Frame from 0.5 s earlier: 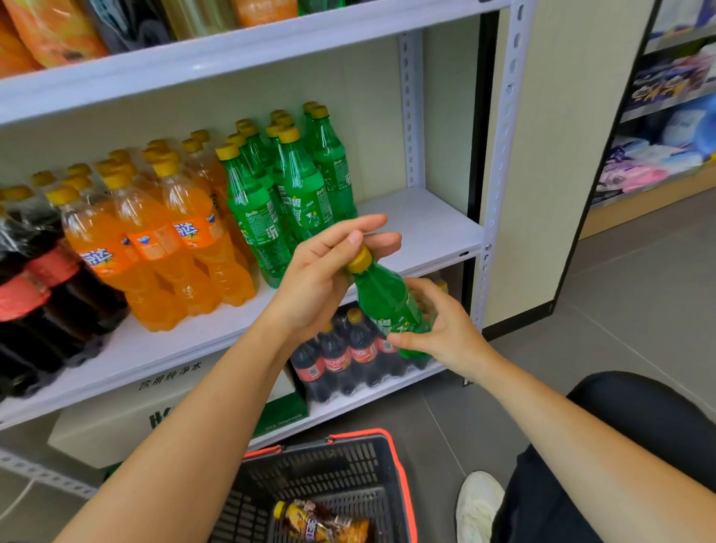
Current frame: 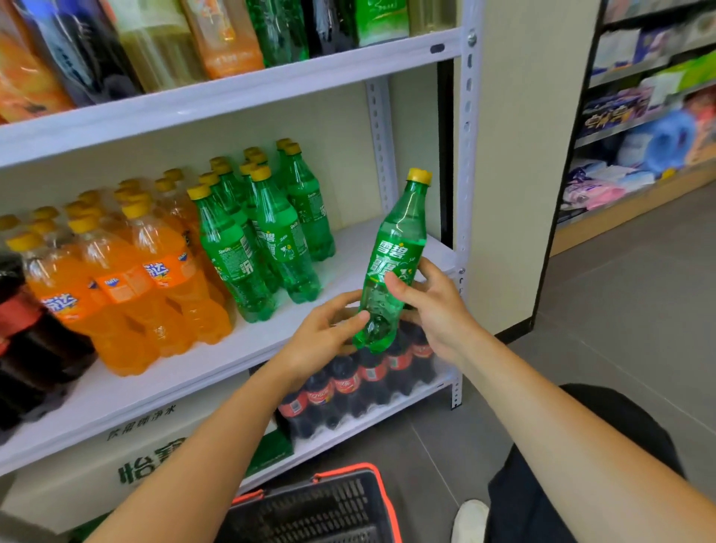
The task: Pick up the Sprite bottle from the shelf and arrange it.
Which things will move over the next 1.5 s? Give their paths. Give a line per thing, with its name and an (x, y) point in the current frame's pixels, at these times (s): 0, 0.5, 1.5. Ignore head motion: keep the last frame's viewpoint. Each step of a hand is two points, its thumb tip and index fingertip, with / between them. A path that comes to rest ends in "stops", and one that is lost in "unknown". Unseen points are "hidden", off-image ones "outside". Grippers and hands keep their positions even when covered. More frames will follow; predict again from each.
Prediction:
green Sprite bottle with yellow cap: (394, 261) (365, 216) (313, 214)
left hand: (367, 311)/(373, 292) (307, 299)/(304, 285) (294, 286)/(243, 260)
right hand: (383, 278)/(385, 262) (354, 240)/(362, 220) (327, 254)/(334, 219)

